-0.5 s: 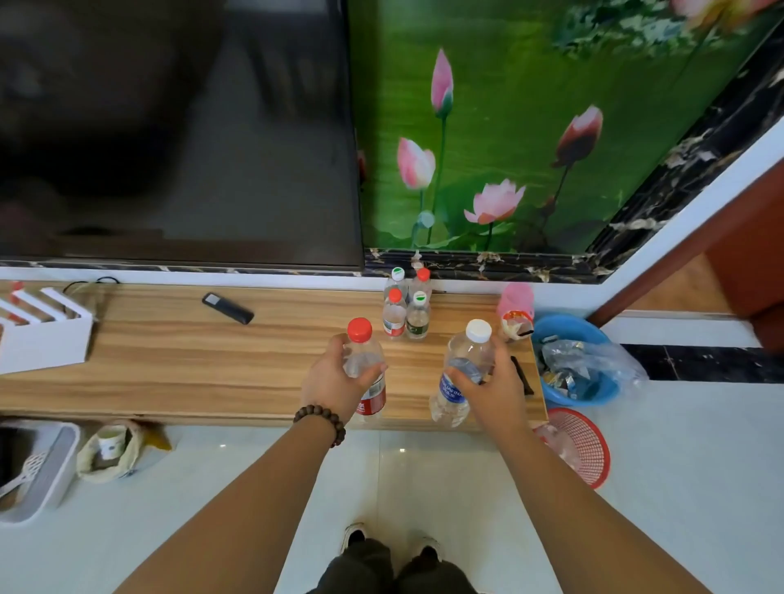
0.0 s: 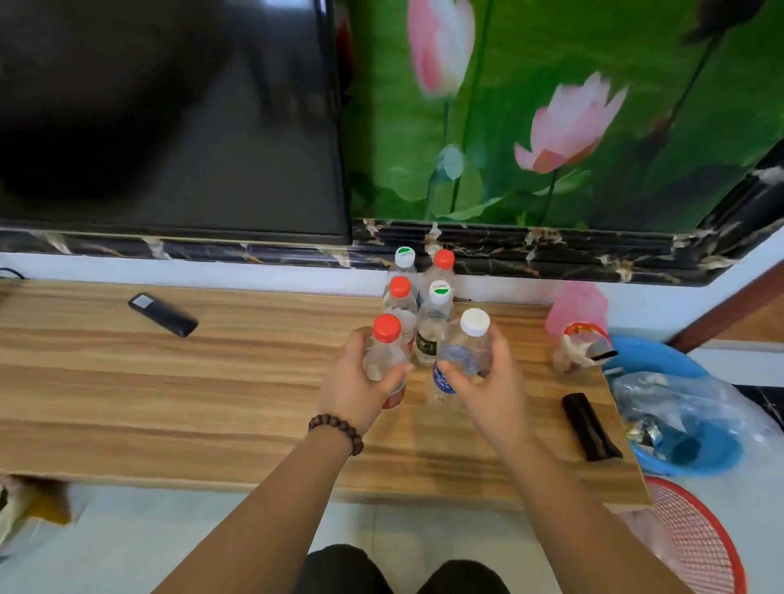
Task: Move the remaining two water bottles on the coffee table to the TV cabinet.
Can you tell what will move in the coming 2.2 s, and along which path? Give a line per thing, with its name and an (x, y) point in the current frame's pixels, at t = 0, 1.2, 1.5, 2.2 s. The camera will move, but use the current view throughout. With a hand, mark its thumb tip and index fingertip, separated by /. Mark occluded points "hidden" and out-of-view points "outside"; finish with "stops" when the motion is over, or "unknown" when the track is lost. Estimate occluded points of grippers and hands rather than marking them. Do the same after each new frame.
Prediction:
clear water bottle with red cap and red-white label: (387, 361) (381, 365) (388, 362) (396, 346)
clear water bottle with white cap and blue label: (461, 360) (440, 366) (440, 361) (439, 347)
left hand: (410, 364)/(380, 332) (418, 402)/(359, 344) (404, 406)/(380, 374) (411, 386)/(382, 358)
right hand: (437, 363)/(475, 319) (414, 405)/(471, 347) (424, 404)/(451, 372) (425, 388)/(449, 364)

